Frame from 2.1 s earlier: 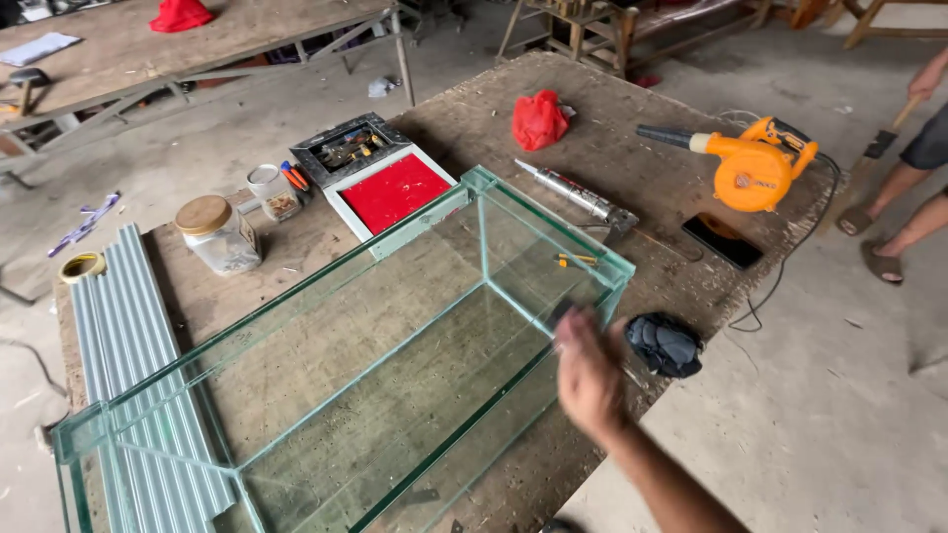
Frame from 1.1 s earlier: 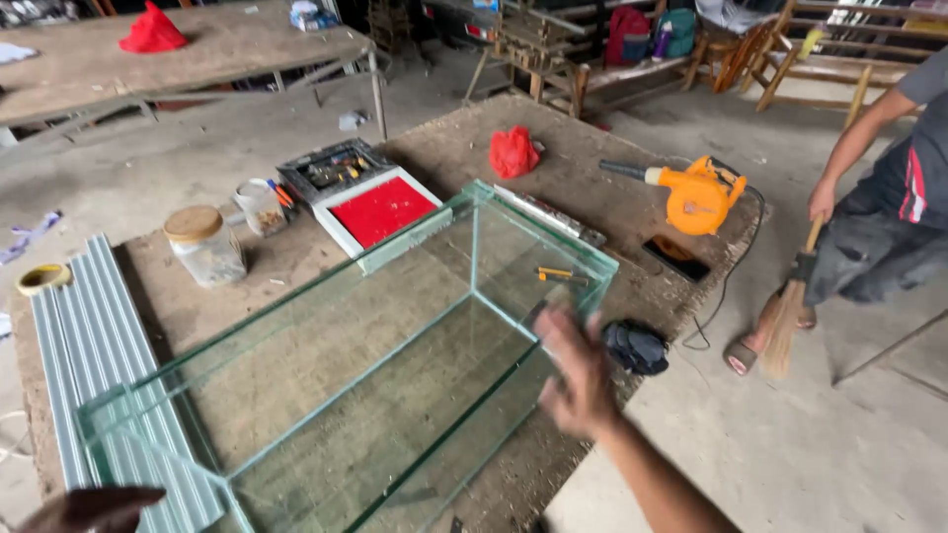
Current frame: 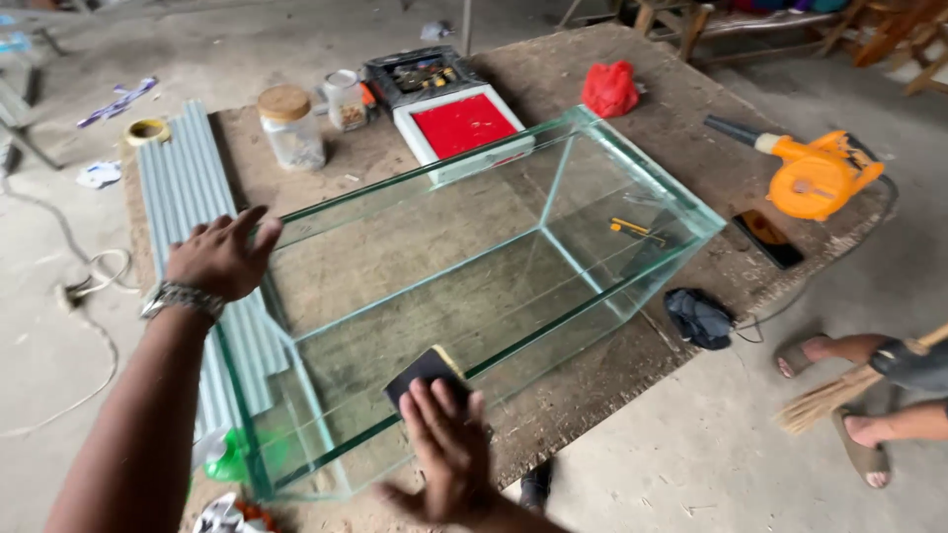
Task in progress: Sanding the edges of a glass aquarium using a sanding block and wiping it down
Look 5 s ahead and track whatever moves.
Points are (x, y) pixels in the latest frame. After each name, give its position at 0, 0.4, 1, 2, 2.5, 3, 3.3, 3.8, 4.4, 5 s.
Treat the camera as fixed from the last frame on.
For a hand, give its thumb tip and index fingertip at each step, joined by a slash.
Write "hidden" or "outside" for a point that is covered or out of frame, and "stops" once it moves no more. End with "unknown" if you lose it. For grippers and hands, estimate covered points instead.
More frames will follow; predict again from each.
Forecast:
dark sanding block with yellow edge: (427, 383) (431, 378) (352, 426) (659, 236) (590, 282) (644, 256) (653, 246) (782, 238) (712, 225) (723, 236)
left hand: (276, 220)/(263, 205) (283, 221)/(267, 203) (281, 219)/(265, 199) (297, 223)/(268, 197) (292, 226)/(264, 198) (263, 218)/(249, 186) (534, 340)/(528, 266) (566, 343)/(505, 276) (563, 332)/(511, 273) (544, 326)/(493, 271)
right hand: (397, 479)/(423, 387) (415, 480)/(429, 392) outside/(343, 440) (641, 293)/(642, 252) (566, 345)/(582, 297) (636, 316)/(643, 256) (636, 313)/(645, 256) (772, 260)/(771, 242) (709, 250)/(689, 218) (731, 246)/(732, 220)

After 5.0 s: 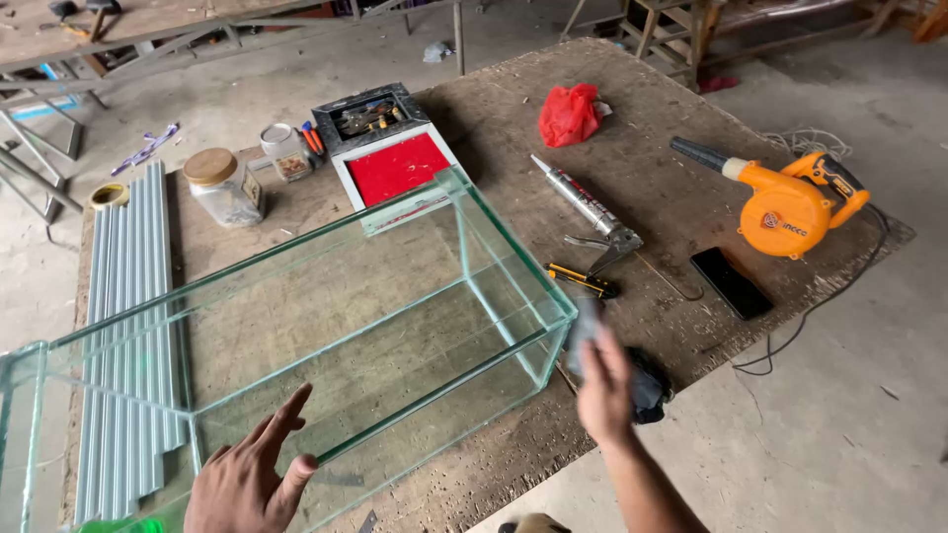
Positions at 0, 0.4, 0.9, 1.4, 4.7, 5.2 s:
dark sanding block with yellow edge: (585, 329) (571, 302) (575, 320) (581, 329) outside outside
left hand: (318, 462)/(303, 381) (322, 451)/(300, 379) (330, 447)/(304, 382) (333, 446)/(307, 384) outside outside
right hand: (591, 343)/(598, 309) (585, 336)/(576, 298) (562, 345)/(568, 299) (570, 351)/(585, 305) (331, 354)/(320, 355) (402, 336)/(388, 343)

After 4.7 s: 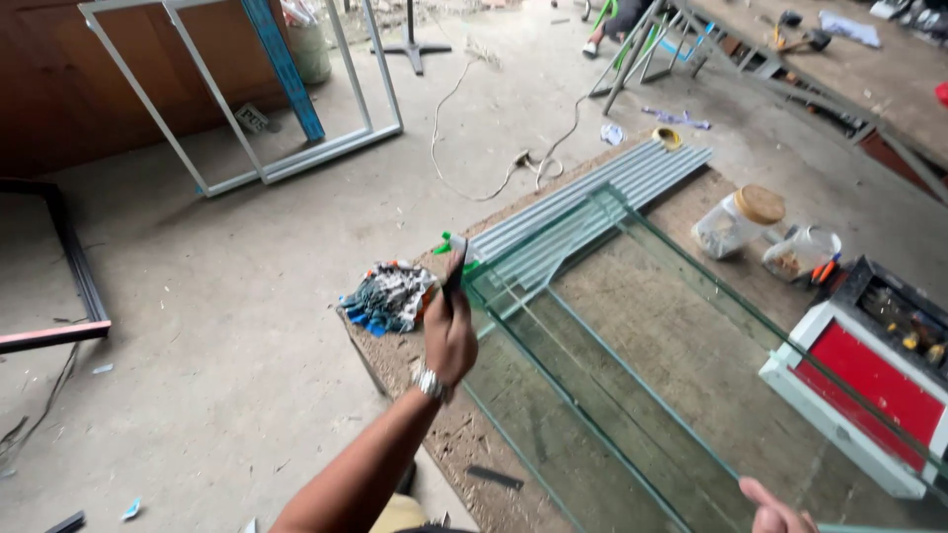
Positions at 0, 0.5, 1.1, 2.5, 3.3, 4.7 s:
dark sanding block with yellow edge: (456, 266) (466, 269) (476, 301) (405, 458) outside (617, 434)
left hand: (458, 292)/(459, 258) (466, 282)/(477, 249) (443, 319)/(499, 301) (401, 457)/(418, 444) (346, 378)/(357, 373) (627, 274)/(663, 279)
right hand: (760, 475)/(733, 448) (757, 514)/(729, 488) (780, 520)/(749, 495) outside outside (564, 415)/(624, 424)

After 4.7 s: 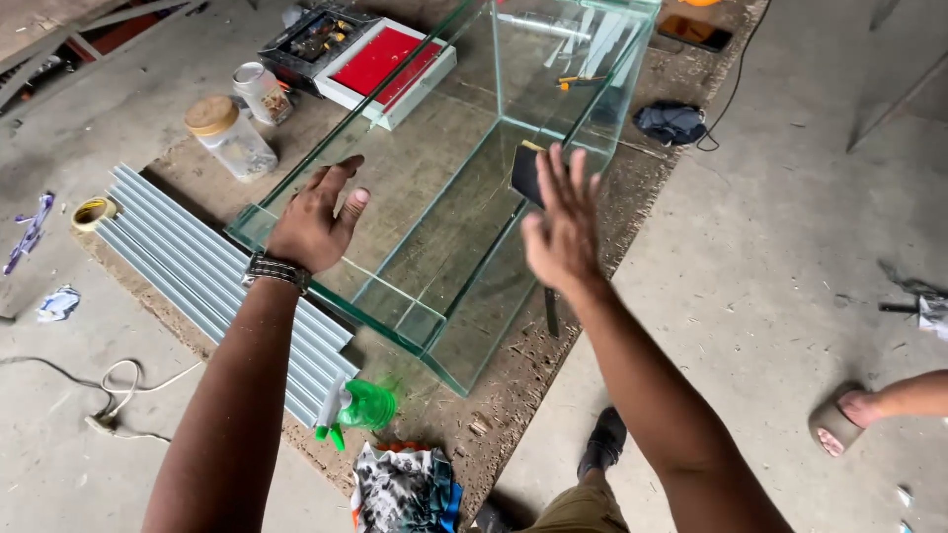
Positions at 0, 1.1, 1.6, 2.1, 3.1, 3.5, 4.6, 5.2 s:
dark sanding block with yellow edge: (532, 173) (575, 276) (454, 475) (448, 467) (435, 361) (452, 383) (463, 403) (435, 356)
left hand: (365, 188)/(361, 158) (351, 186)/(347, 157) (307, 203)/(315, 191) (438, 463)/(446, 442) (462, 342)/(402, 365) (473, 375)/(420, 386) (481, 371)/(429, 406) (490, 303)/(400, 369)
right hand: (521, 228)/(526, 165) (588, 291)/(579, 297) (459, 479)/(458, 464) (454, 473)/(436, 453) (457, 124)/(443, 127) (411, 235)/(419, 242) (393, 241)/(407, 250) (389, 233)/(403, 240)

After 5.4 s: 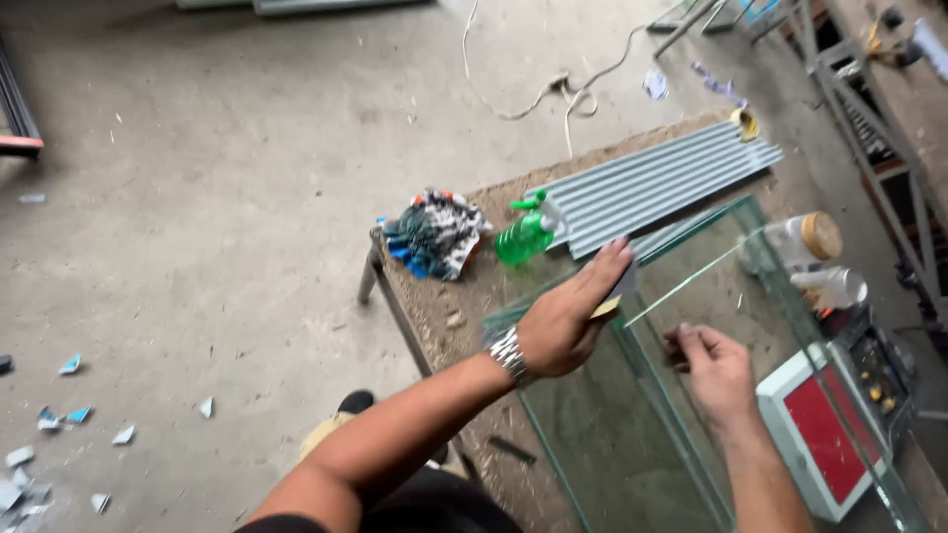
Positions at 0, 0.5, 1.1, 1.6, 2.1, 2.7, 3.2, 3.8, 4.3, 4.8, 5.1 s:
dark sanding block with yellow edge: (619, 284) (618, 289) (619, 282) (594, 285) (534, 310) (439, 320) (469, 484) outside (528, 430) (542, 390) (561, 384)
left hand: (606, 321)/(623, 260) (603, 305)/(627, 260) (596, 310)/(625, 261) (585, 316)/(590, 258) (552, 359)/(523, 285) (433, 332)/(450, 314) (464, 479)/(480, 463) outside (691, 332)/(707, 337) (689, 330)/(713, 350) (680, 331)/(701, 348)
right hand: (681, 331)/(666, 340) (660, 331)/(647, 344) (657, 345)/(644, 359) (669, 339)/(654, 357) (660, 337)/(644, 355) (681, 326)/(665, 342) outside outside (536, 432)/(553, 433) (534, 378)/(553, 394) (565, 380)/(571, 384)

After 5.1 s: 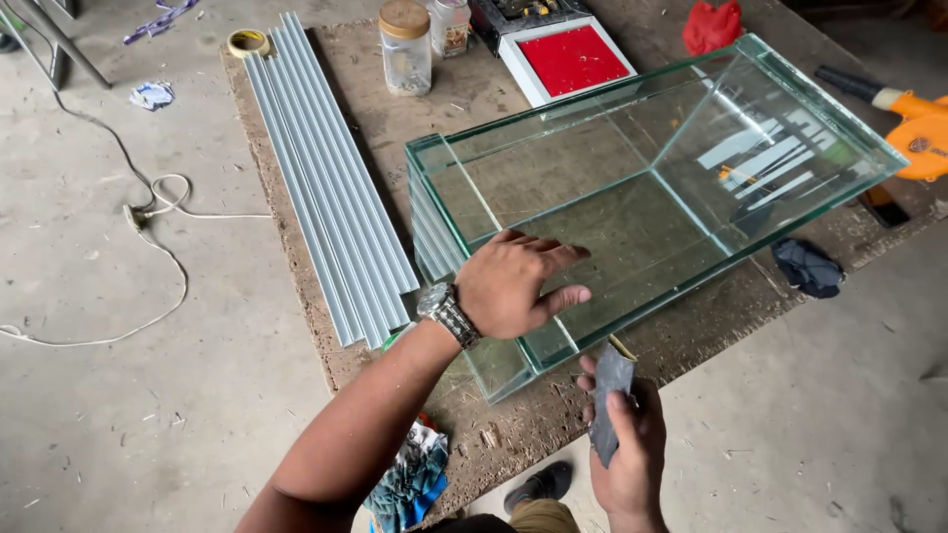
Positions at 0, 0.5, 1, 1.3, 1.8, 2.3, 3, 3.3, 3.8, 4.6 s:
dark sanding block with yellow edge: (612, 397) (600, 382) (601, 366) (586, 367) (577, 367) (549, 384) (599, 374) (600, 363) (605, 385) (609, 365)
right hand: (611, 396)/(606, 380) (572, 398)/(583, 376) (595, 383)/(594, 367) (576, 386)/(577, 369) (564, 394)/(562, 371) (547, 405)/(539, 388) (574, 395)/(581, 365) (586, 384)/(588, 344) (600, 381)/(591, 379) (602, 360)/(642, 309)

